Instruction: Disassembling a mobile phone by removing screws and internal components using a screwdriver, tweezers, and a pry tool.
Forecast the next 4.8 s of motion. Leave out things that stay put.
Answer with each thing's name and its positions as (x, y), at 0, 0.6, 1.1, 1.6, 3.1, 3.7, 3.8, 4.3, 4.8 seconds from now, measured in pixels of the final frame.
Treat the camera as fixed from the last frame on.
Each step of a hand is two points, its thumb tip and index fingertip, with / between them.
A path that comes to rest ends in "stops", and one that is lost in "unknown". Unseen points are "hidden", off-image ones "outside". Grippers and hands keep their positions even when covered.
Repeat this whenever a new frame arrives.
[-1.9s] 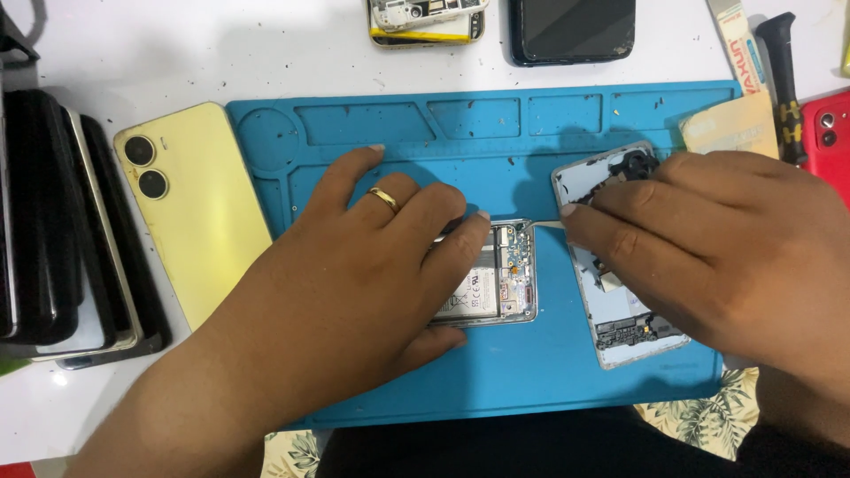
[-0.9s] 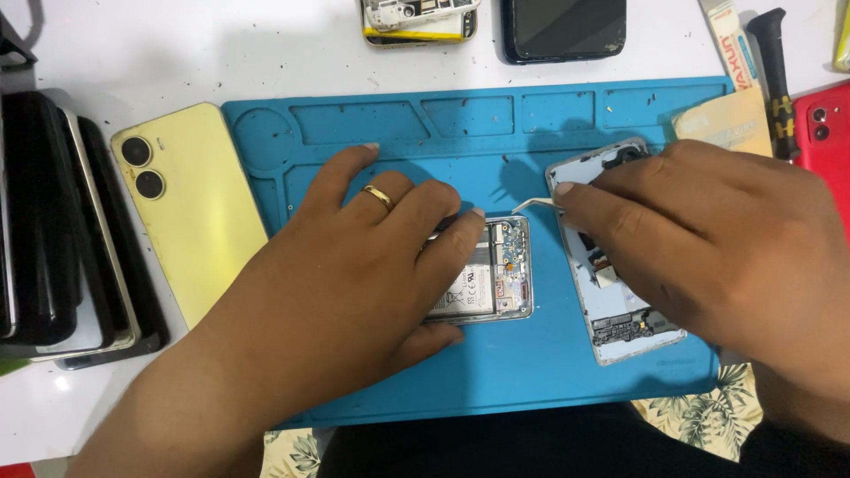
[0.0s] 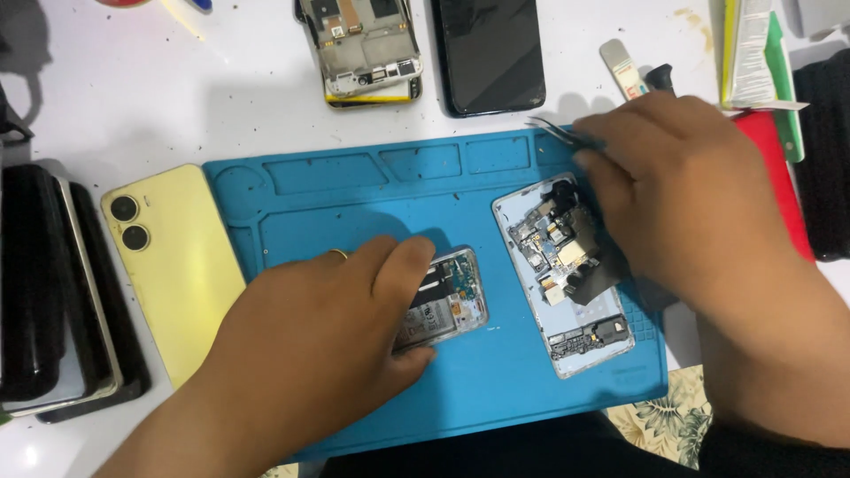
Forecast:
opened phone frame with battery: (428, 308) (443, 322) (454, 325) (468, 320) (492, 319) (490, 318) (492, 320) (495, 321) (497, 324)
curved metal tweezers: (574, 138) (589, 150) stops
flat Yaxun pry tool: (627, 74) (627, 74) (627, 74) (692, 128) (569, 216) (571, 259) (569, 241) stops
black ribbon flex cable: (428, 287) (419, 256) (417, 311) (433, 321) (482, 297) (482, 303) (484, 303) (488, 304) (491, 306)
left hand: (417, 352)/(417, 257) (443, 263)/(456, 244) (428, 263)/(470, 252) (444, 270)/(411, 304) (476, 291)/(466, 317) (473, 292)/(498, 301) (473, 287)/(491, 310) (476, 298)/(491, 311) (478, 297)/(496, 310)
right hand: (595, 154)/(588, 126) (646, 119)/(656, 95) (675, 84)/(672, 45) (728, 147)/(698, 119) (591, 244)/(585, 215) (586, 288)/(594, 259) (595, 274)/(600, 225) (587, 261)/(597, 221) (579, 273)/(594, 230)

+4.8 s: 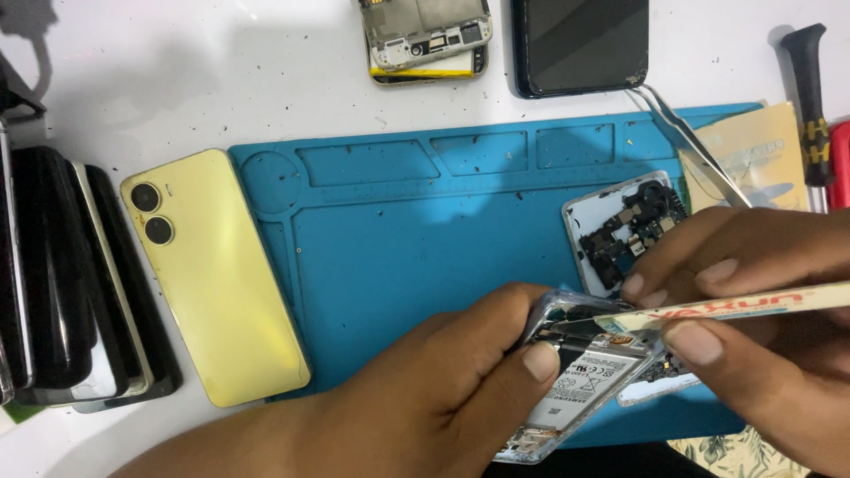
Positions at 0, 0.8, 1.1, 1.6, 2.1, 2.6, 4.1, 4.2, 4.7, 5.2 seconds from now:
opened phone frame with battery: (578, 377) (597, 393) (595, 391) (584, 394) (567, 392) (562, 388) (524, 368) (522, 367) (522, 378) (518, 362)
flat Yaxun pry tool: (724, 308) (730, 345) (728, 344) (722, 361) (696, 395) (690, 365) (638, 325) (629, 327) (641, 341) (650, 328)
black ribbon flex cable: (570, 353) hidden hidden (571, 379) (566, 370) (541, 398) (533, 330) (532, 330) (529, 338) (529, 321)
left hand: (559, 348)/(571, 351) (569, 371)/(616, 350) (567, 369)/(616, 350) (561, 366)/(597, 359) (549, 358)/(586, 344) (545, 344)/(581, 347) (518, 349)/(559, 263) (517, 354)/(563, 276) (521, 376)/(573, 281) (516, 367)/(554, 270)
right hand: (682, 315)/(712, 264) (709, 344)/(718, 298) (706, 341)/(720, 296) (701, 359)/(721, 328) (701, 417)/(722, 396) (693, 372)/(700, 388) (574, 342)/(552, 260) (569, 340)/(555, 262) (573, 353)/(574, 295) (585, 351)/(600, 312)

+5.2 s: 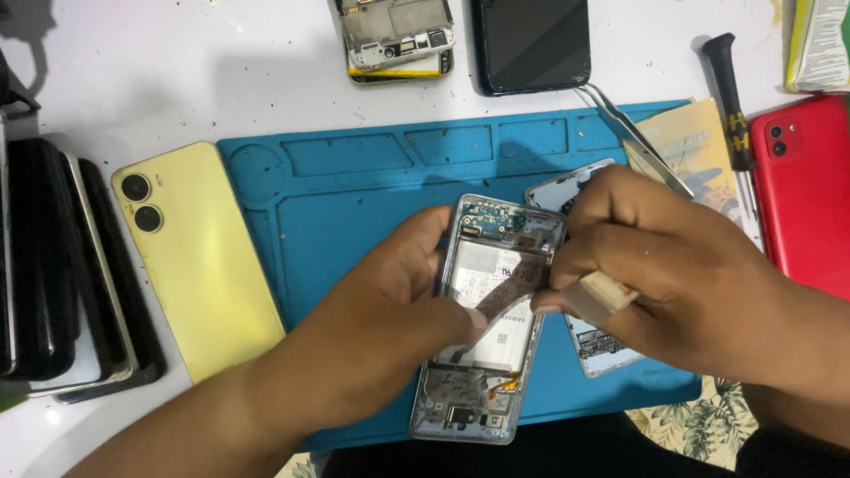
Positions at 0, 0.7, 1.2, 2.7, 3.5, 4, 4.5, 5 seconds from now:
opened phone frame with battery: (487, 319) (470, 303) (460, 298) (474, 399) (475, 398) (473, 398) (470, 397) (467, 403)
curved metal tweezers: (639, 141) (639, 141) (639, 141) (622, 113) (615, 321) (609, 317) (586, 327) (576, 339)
flat Yaxun pry tool: (604, 289) outside (732, 310) (654, 85) stops
black ribbon flex cable: (502, 297) (662, 110) (623, 245) (559, 235) stops
left hand: (484, 320)/(517, 238) (450, 263)/(476, 212) (433, 236)/(459, 194) (524, 367)/(509, 372) (512, 404)/(552, 382) (509, 403)/(554, 371) (505, 407)/(545, 375) (502, 412)/(546, 370)
right hand: (549, 313)/(559, 274) (761, 108)/(831, 39) (656, 318)/(661, 246) (635, 129)/(646, 95) (624, 365)/(587, 344) (604, 354)/(571, 336) (607, 329)/(558, 293) (588, 334)/(558, 320)

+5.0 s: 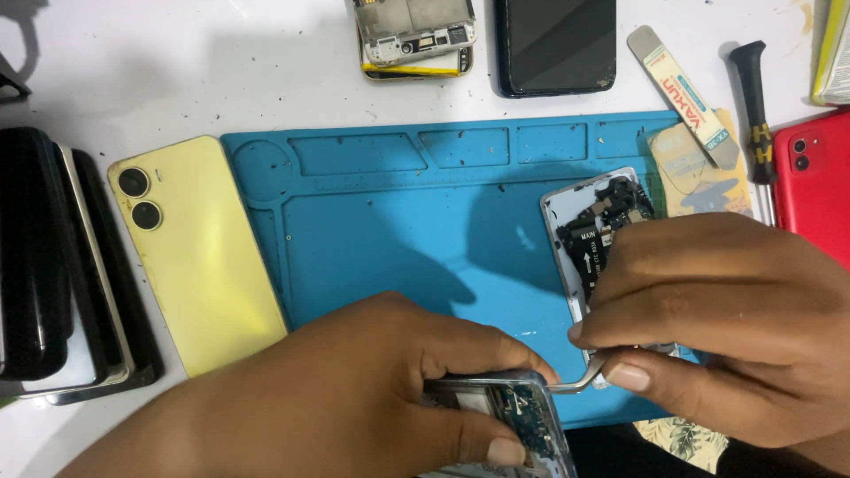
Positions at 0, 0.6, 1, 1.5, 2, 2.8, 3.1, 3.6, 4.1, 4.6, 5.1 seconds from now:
opened phone frame with battery: (481, 432) (479, 439) (474, 443) (467, 458) (451, 477) outside outside outside (444, 467) (443, 427) (446, 410)
curved metal tweezers: (595, 365) (600, 384) (595, 381) (579, 393) (568, 400) (576, 427) (567, 429) (560, 431) (589, 384) (557, 253) (445, 249)
left hand: (521, 446)/(563, 397) (518, 459)/(554, 435) (515, 464)/(559, 406) (508, 468)/(557, 364) (509, 477)/(575, 420) outside/(578, 434) outside/(560, 407) outside/(525, 477) (503, 460)/(555, 371) (510, 390)/(534, 339) (504, 356)/(508, 327)
right hand: (612, 365)/(578, 346) (604, 393)/(580, 372) (597, 384)/(580, 368) (590, 391)/(566, 379) (587, 390)/(554, 389) (600, 427)/(563, 411) (584, 424)/(556, 417) (583, 424)/(554, 416) (612, 385)/(560, 368) (540, 280)/(538, 247) (702, 103)/(754, 55)

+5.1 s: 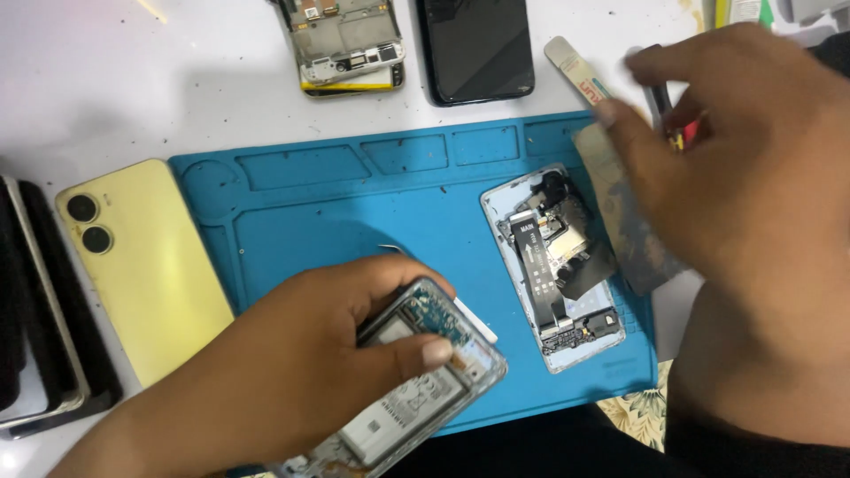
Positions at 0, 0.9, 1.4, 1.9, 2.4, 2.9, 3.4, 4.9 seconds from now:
opened phone frame with battery: (398, 396) (424, 376) (451, 376) (446, 374) (455, 376) (458, 366) (449, 360) (450, 380)
flat Yaxun pry tool: (584, 80) (699, 63) (567, 184) (589, 191) (589, 214) (594, 235) (525, 316) (536, 262)
left hand: (447, 338)/(455, 314) (462, 310)/(445, 312) (478, 346)/(480, 308) (473, 332)/(470, 309) (481, 346)/(480, 320) (481, 340)/(477, 307) (468, 322)/(466, 303) (480, 352)/(481, 322)
right hand: (604, 97)/(638, 52) (688, 64)/(672, 85) (550, 225)/(547, 181) (540, 234)/(549, 196) (514, 289)/(556, 222) (523, 274)/(552, 251) (536, 369)/(504, 307) (504, 307)/(484, 289)

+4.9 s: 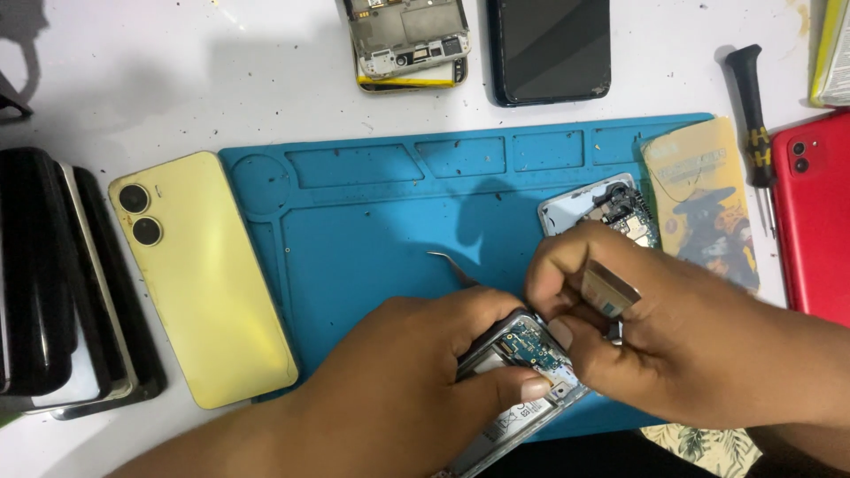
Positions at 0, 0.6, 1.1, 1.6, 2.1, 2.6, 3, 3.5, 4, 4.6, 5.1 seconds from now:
opened phone frame with battery: (505, 405) (489, 402) (412, 383) (401, 374) (386, 356) (392, 363) (435, 369) (436, 359) (438, 361) (486, 364) (501, 377)
flat Yaxun pry tool: (608, 289) (647, 248) (654, 234) (684, 281) (544, 320) (541, 312) (670, 289) (663, 271) (670, 290) (814, 119) (751, 223)
SIM card tray: hidden (556, 291) (594, 234) hidden hidden hidden (624, 273) stops
small SIM card: hidden (509, 276) (509, 276) (509, 276) (503, 282) hidden hidden hidden (635, 267) (631, 273) (631, 273)
left hand: (541, 381)/(538, 345) (525, 371)/(526, 324) (474, 331)/(468, 319) (458, 318)/(453, 290) (443, 287)/(426, 282) (447, 298)/(434, 294) (485, 291)/(477, 285) (479, 287)/(480, 272) (486, 292)/(477, 278) (493, 334)/(504, 298) (511, 359)/(518, 334)
right hand: (562, 329)/(541, 308) (588, 285)/(558, 287) (649, 240)/(613, 220) (660, 275)/(638, 270) (564, 289)/(515, 268) (577, 313)/(544, 269) (705, 298)/(656, 270) (693, 292)/(646, 251) (691, 284)/(652, 268) (742, 160)/(700, 156) (766, 205)/(697, 185)

